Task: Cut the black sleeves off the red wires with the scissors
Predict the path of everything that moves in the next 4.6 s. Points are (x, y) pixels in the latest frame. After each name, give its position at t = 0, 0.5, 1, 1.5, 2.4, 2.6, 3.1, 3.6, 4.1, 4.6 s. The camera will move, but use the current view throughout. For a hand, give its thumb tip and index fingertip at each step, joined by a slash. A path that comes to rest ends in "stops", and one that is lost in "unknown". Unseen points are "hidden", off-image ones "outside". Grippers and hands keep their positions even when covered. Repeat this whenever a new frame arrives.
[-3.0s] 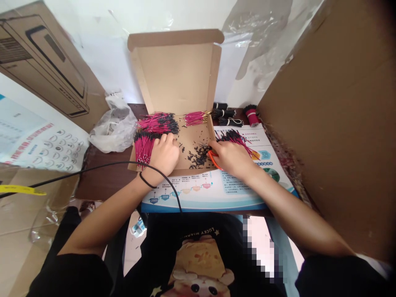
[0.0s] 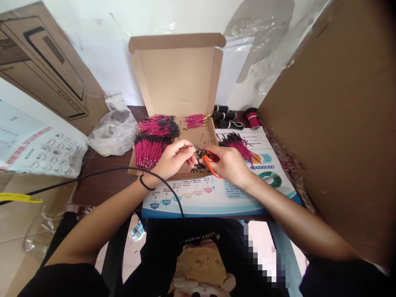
red wire with black sleeve: (194, 155) (195, 152) (188, 148) (182, 144) (193, 145) stops
left hand: (198, 148)/(195, 153) (196, 153)/(192, 158) (146, 272)/(147, 264) (183, 138)/(183, 142) (198, 145)/(198, 146) (200, 145)/(197, 146) (202, 147)/(198, 147) (201, 148)/(197, 147) (199, 150)/(198, 150) (200, 150)/(198, 151)
right hand: (203, 159)/(201, 154) (202, 158)/(201, 151) (202, 159)/(200, 151) (203, 154)/(206, 153) (203, 153)/(206, 145) (202, 154)/(205, 147) stops

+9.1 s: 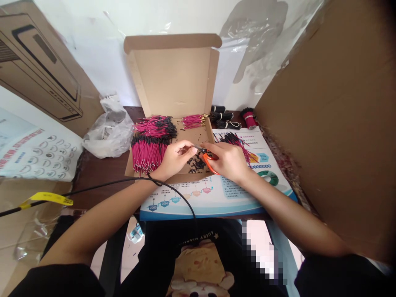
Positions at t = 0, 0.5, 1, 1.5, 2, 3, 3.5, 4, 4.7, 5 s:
orange-handled scissors: (207, 158) (209, 158) (209, 156) (208, 157) (209, 154) (207, 157) (212, 154) (209, 155) (216, 153) (216, 152)
red wire with black sleeve: (191, 148) (192, 150) (190, 147) (189, 145) (189, 145) (190, 147) (188, 142) (191, 145) (200, 147) (201, 148)
left hand: (198, 149)/(195, 150) (199, 151)/(197, 153) (196, 147)/(193, 147) (192, 144)/(194, 145) (195, 145)/(194, 144) (196, 147)/(196, 150) (191, 141)/(194, 142) (194, 145)/(192, 143) (188, 142)/(194, 148) (158, 204)/(174, 196)
right hand: (204, 154)/(201, 146) (203, 155)/(203, 151) (206, 152)/(203, 145) (205, 153)/(201, 147) (206, 152)/(203, 145) (203, 155)/(200, 147) (205, 150)/(204, 147) (198, 159)/(197, 152) (202, 150)/(203, 146) (202, 148)/(202, 146)

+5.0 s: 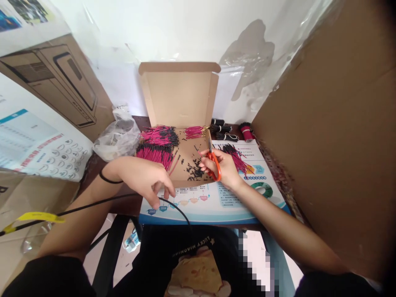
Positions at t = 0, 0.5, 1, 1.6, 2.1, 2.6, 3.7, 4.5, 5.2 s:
orange-handled scissors: (214, 162) (214, 161) (212, 162) (213, 161) (210, 164) (212, 161) (206, 165) stops
red wire with black sleeve: (200, 158) (200, 155) (199, 157) (200, 156) (196, 156) (199, 157) (191, 155) stops
left hand: (158, 207)/(173, 200) (178, 257)/(178, 258) (203, 272)/(189, 266) (215, 196)/(208, 204) (194, 152)/(198, 150) (197, 155)/(199, 154) (197, 155)/(195, 157) (196, 153)/(195, 154) (196, 154)/(196, 157)
right hand: (201, 158)/(202, 156) (200, 159)/(200, 156) (199, 160)/(200, 157) (200, 160)/(201, 154) (197, 163)/(198, 149) (198, 163)/(203, 144) (199, 163)/(203, 159) stops

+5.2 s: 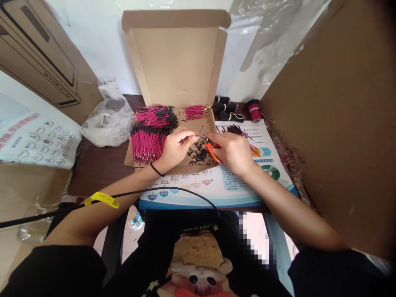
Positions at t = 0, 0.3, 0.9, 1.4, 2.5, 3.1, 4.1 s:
left hand: (198, 136)/(198, 139) (195, 131)/(196, 132) (183, 121)/(187, 137) (197, 135)/(194, 142) (200, 137)/(201, 139) (198, 136)/(198, 137) (199, 137)/(201, 138)
right hand: (209, 143)/(206, 141) (204, 141)/(205, 137) (201, 146)/(203, 135) (200, 144)/(204, 132) (204, 142)/(206, 133) stops

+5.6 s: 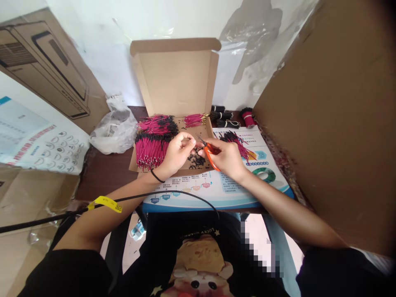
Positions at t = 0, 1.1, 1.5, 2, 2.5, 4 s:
orange-handled scissors: (208, 151) (226, 138) (231, 142) (219, 144) (211, 153) (208, 153)
red wire with black sleeve: hidden hidden hidden (175, 154) hidden (193, 147)
left hand: (198, 139)/(194, 142) (189, 139)/(191, 138) (185, 136)/(188, 137) (170, 139)/(175, 142) (180, 144)/(178, 146) (194, 138)/(191, 142)
right hand: (200, 151)/(200, 144) (222, 135)/(217, 123) (231, 138)/(224, 129) (220, 143)/(213, 135) (211, 149)/(206, 144) (200, 150)/(198, 142)

